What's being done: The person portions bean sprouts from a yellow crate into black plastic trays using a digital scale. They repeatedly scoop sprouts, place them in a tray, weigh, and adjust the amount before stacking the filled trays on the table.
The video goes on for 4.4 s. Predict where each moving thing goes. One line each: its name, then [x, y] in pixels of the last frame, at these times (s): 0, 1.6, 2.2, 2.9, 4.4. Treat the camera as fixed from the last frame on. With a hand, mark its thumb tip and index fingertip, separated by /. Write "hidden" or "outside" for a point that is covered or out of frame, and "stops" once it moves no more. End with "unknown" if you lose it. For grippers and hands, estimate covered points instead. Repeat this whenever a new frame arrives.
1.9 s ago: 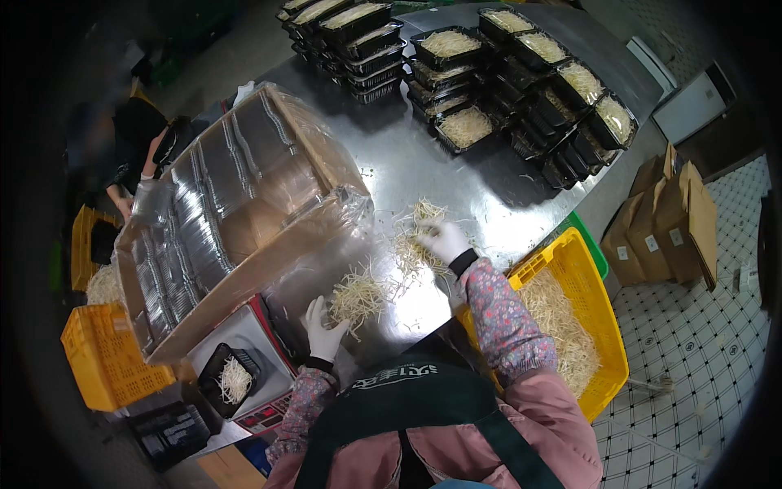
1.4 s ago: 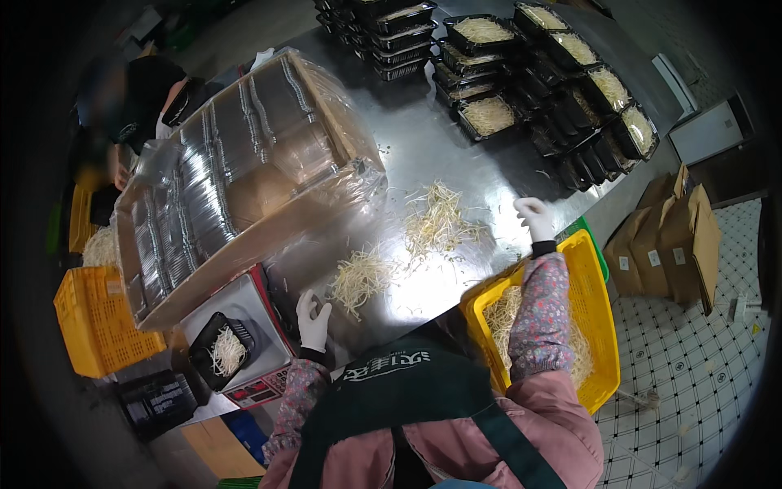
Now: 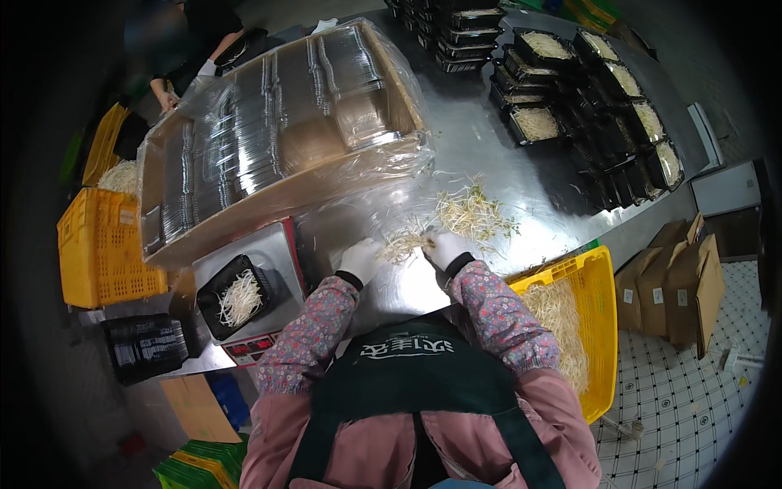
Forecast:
handful of bean sprouts: [404, 243] [398, 255] [419, 230] [304, 218] [251, 286]
left hand: [382, 259]/[383, 245] [372, 283]/[361, 252] [316, 303]/[311, 284] [219, 337]/[208, 330] [301, 342]/[298, 328]
right hand: [427, 248]/[427, 235] [417, 266]/[428, 219] [414, 236]/[415, 228] [299, 235]/[288, 226] [255, 287]/[237, 268]

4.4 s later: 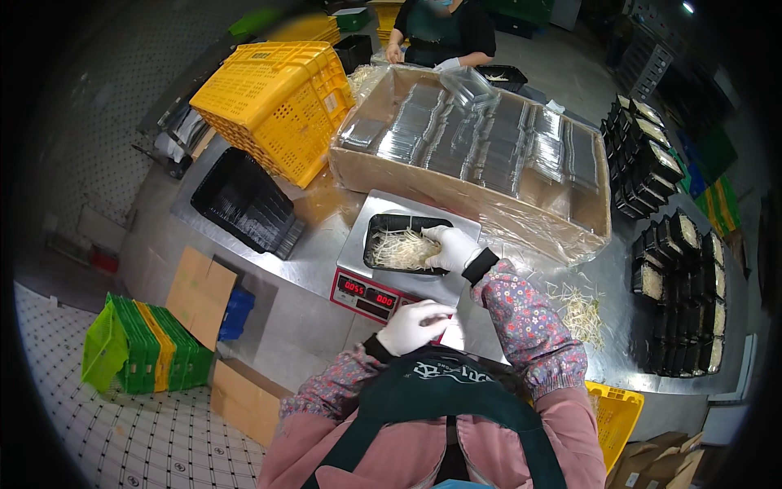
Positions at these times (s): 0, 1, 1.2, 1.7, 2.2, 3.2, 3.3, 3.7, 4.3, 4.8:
small pile of greenish bean sprouts: [579, 314] [579, 314] [579, 314] [579, 314] [579, 314] [588, 319] [589, 317] [602, 308] [607, 316] [607, 316]
left hand: [442, 321]/[448, 308] [372, 265]/[368, 232] [373, 267]/[371, 235] [347, 255]/[339, 235] [351, 256]/[355, 236] [527, 346]/[548, 302] [549, 334]/[570, 295] [576, 301]/[590, 283] [551, 310]/[572, 284] [569, 315]/[582, 307]
right hand: [431, 252]/[426, 227] [422, 267]/[414, 266] [419, 247]/[414, 240] [528, 220]/[527, 211] [505, 274]/[516, 256] [555, 360]/[588, 330] [555, 356]/[585, 322] [593, 317]/[596, 303] [588, 340]/[609, 316] [580, 323]/[585, 315]

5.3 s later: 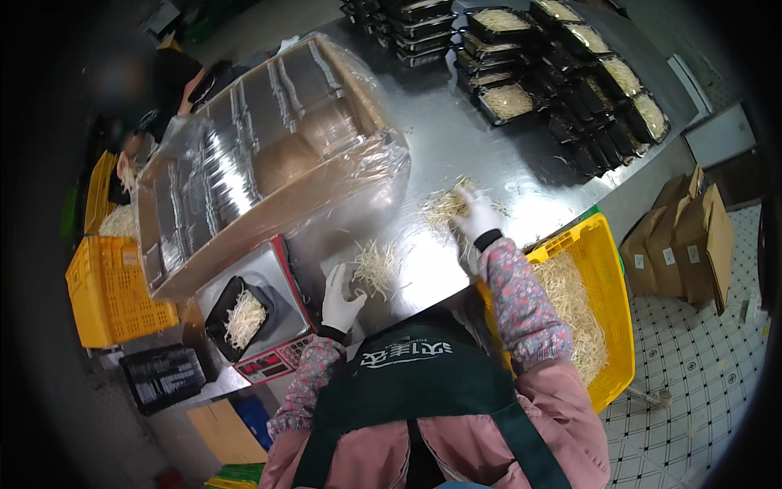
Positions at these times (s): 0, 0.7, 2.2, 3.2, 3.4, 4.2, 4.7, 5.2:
small bunch of bean sprouts: [375, 267] [380, 263] [395, 263] [395, 264] [402, 254] hidden hidden hidden
left hand: [365, 297]/[344, 263] [368, 274]/[365, 264] [373, 289]/[372, 285] [377, 293]/[375, 283] [386, 293]/[387, 285] [262, 363]/[250, 356] [226, 344]/[213, 333] [279, 333]/[269, 314]
right hand: [453, 221]/[457, 191] [404, 257]/[402, 248] [421, 260]/[423, 257] [409, 266]/[413, 262] [406, 257]/[409, 254] [239, 284]/[227, 277] [245, 263]/[238, 250] [375, 261]/[365, 240]

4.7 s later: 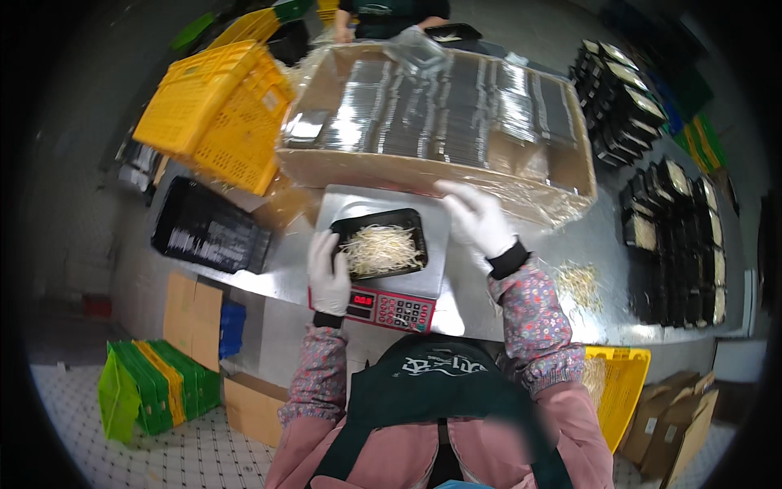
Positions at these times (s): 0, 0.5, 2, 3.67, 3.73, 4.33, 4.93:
small pile of greenish bean sprouts: [577, 287] [577, 287] [583, 302] hidden hidden [680, 402] hidden
left hand: [339, 256]/[334, 237] [443, 288]/[455, 266] [577, 309]/[591, 293] [584, 336]/[578, 329] [585, 327]/[576, 321] [689, 400]/[697, 379] [571, 351]/[565, 339]
right hand: [449, 206]/[444, 190] [495, 280]/[499, 259] [580, 308]/[588, 302] [560, 467]/[563, 466] [553, 475]/[555, 474] [554, 485]/[557, 484] [579, 403]/[583, 404]

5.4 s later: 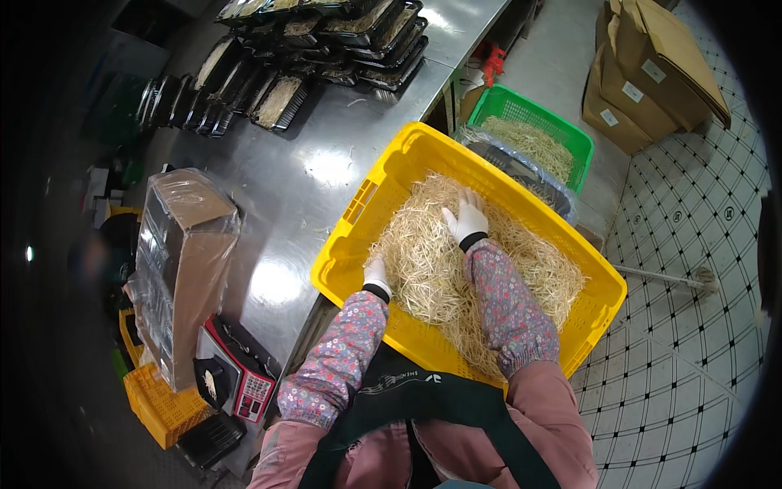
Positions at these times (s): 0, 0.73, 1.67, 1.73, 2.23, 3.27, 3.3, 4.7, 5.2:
large heap of bean sprouts: [422, 251] [420, 241] [418, 240] [418, 239] [431, 233] [259, 182] [264, 185] [282, 190] [277, 219]
left hand: [384, 249]/[377, 253] [400, 249]/[380, 253] [397, 240]/[392, 247] [396, 241]/[392, 247] [410, 241]/[411, 244] [260, 207]/[277, 187] [257, 211]/[275, 193] [268, 202]/[259, 197] [264, 262]/[246, 267]
right hand: [445, 210]/[463, 191] [430, 207]/[444, 197] [424, 233]/[437, 231] [426, 234]/[437, 230] [444, 235]/[448, 239] [245, 234]/[238, 202] [248, 238]/[241, 207] [315, 209]/[308, 179] [329, 232]/[300, 186]

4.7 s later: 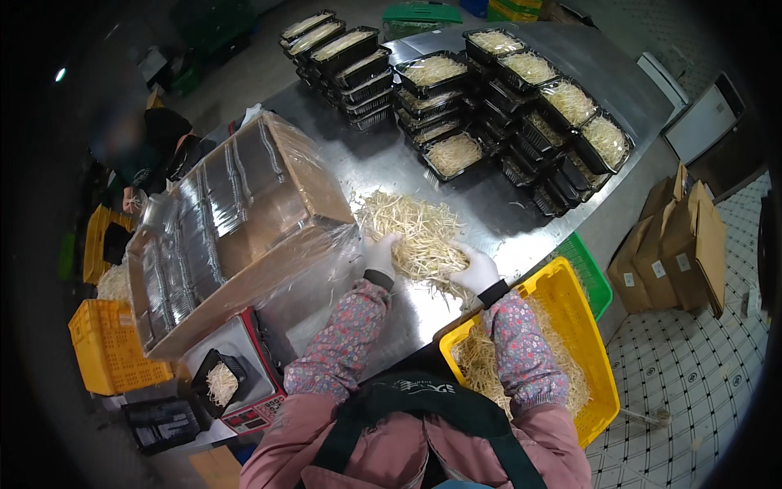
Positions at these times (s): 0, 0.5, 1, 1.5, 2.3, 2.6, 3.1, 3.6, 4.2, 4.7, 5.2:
large heap of bean sprouts: [418, 236] [387, 255] [382, 267] [368, 274] [372, 272] [365, 279] [363, 278] [361, 281] [371, 275] [375, 272] [365, 287]
left hand: [395, 236]/[380, 222] [337, 285]/[305, 276] [325, 304]/[304, 277] [302, 325]/[276, 314] [296, 323]/[282, 315] [301, 334]/[282, 326] [305, 319]/[275, 316] [300, 332]/[278, 322] [304, 322]/[299, 310] [304, 330]/[306, 322] [298, 346]/[296, 340]
right hand: [448, 276]/[452, 243] [441, 299]/[441, 244] [435, 264]/[439, 240] [399, 266]/[402, 250] [437, 242]/[445, 229] [404, 271]/[407, 239] [380, 308]/[360, 264] [343, 301]/[338, 258] [323, 321]/[324, 297] [345, 312]/[341, 286] [413, 230]/[417, 200]

